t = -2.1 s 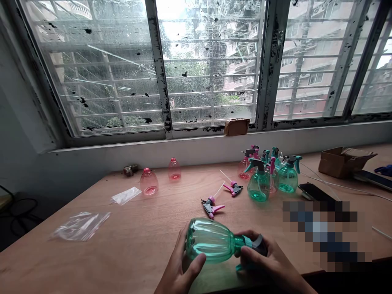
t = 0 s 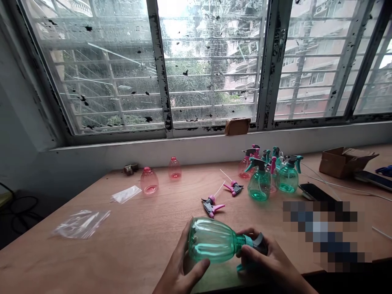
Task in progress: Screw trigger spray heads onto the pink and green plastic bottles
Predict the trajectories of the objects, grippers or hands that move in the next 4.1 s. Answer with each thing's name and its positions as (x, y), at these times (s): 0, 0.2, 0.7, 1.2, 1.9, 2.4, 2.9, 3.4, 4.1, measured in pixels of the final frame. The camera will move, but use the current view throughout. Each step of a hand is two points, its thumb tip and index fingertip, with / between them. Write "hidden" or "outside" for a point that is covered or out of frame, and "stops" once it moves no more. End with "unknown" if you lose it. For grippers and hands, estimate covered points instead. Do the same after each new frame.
left hand: (205, 255)/(196, 220) (206, 259)/(194, 219) (205, 254)/(196, 221) (202, 247)/(190, 220) (202, 246)/(194, 222) (203, 250)/(194, 221) (203, 249)/(195, 220) (204, 254)/(191, 218) (203, 249)/(195, 220)

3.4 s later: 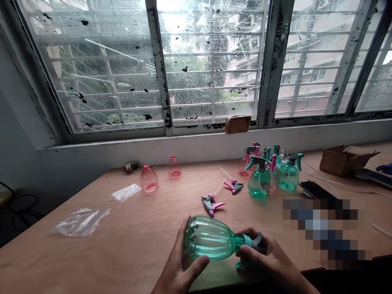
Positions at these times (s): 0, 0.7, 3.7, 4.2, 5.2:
green plastic bottle: (211, 238) (210, 241) (218, 237) (218, 228) (214, 245)
left hand: (203, 252)/(191, 217) (202, 247)/(194, 218) (209, 274)/(210, 282) (208, 246)/(203, 226) (211, 269)/(195, 217)
right hand: (240, 247)/(235, 239) (241, 247)/(235, 238) (247, 234)/(245, 232) (246, 236)/(244, 232) (244, 249)/(240, 242)

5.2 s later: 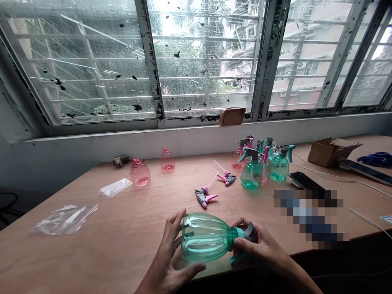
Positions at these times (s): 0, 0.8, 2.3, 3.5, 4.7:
left hand: (203, 261)/(187, 211) (204, 259)/(185, 209) (195, 250)/(188, 211) (202, 270)/(188, 213) (202, 270)/(190, 216)
right hand: (235, 240)/(232, 233) (233, 240)/(230, 232) (233, 240)/(231, 233) (241, 222)/(235, 232) (272, 220)/(238, 224)

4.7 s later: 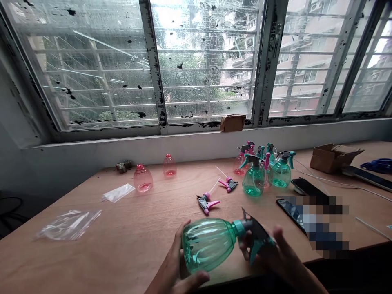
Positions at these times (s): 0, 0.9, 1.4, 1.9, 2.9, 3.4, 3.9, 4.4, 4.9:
green plastic bottle: (208, 244) (281, 178) (281, 183) stops
teal and grey trigger spray head: (254, 232) (300, 163) (286, 160) (288, 162) stops
pink plastic bottle: (143, 179) (143, 179) (143, 179) (143, 179) (182, 233) (183, 227) (179, 224) (187, 232) (203, 234)
pink and grey trigger spray head: (205, 203) (205, 203) (205, 203) (205, 203) (216, 211) (257, 218) (250, 222) (242, 231) (243, 236)
left hand: (206, 276)/(193, 222) (212, 285)/(204, 232) (211, 284)/(209, 237) (164, 184)/(156, 167) (190, 249)/(172, 219) (189, 239)/(169, 214) (180, 231)/(166, 215) (172, 230)/(169, 212) (192, 237)/(182, 211)
right hand: (275, 227)/(241, 230) (283, 174)/(294, 171) (278, 176)/(287, 172) (279, 182)/(289, 179) (215, 215)/(210, 209) (249, 214)/(245, 208) (243, 216)/(237, 217) (234, 229)/(230, 225) (229, 242)/(229, 231)

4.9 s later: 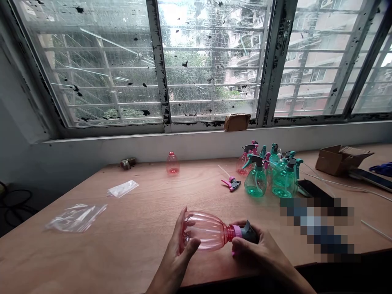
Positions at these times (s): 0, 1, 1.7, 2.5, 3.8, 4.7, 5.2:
left hand: (195, 234)/(185, 208) (206, 251)/(191, 210) (201, 249)/(186, 212) (199, 242)/(189, 213) (202, 246)/(188, 214) (199, 242)/(189, 213) (203, 253)/(187, 212)

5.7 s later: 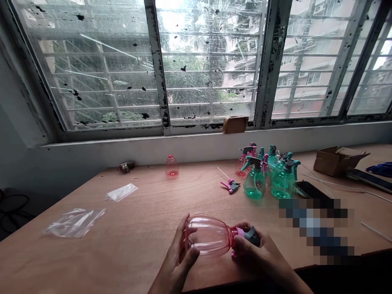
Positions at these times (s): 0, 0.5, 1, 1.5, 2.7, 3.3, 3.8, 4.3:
left hand: (195, 243)/(189, 216) (200, 248)/(189, 216) (204, 253)/(190, 215) (203, 249)/(189, 214) (196, 242)/(188, 216) (200, 251)/(190, 220) (202, 252)/(192, 218) (197, 248)/(189, 217)

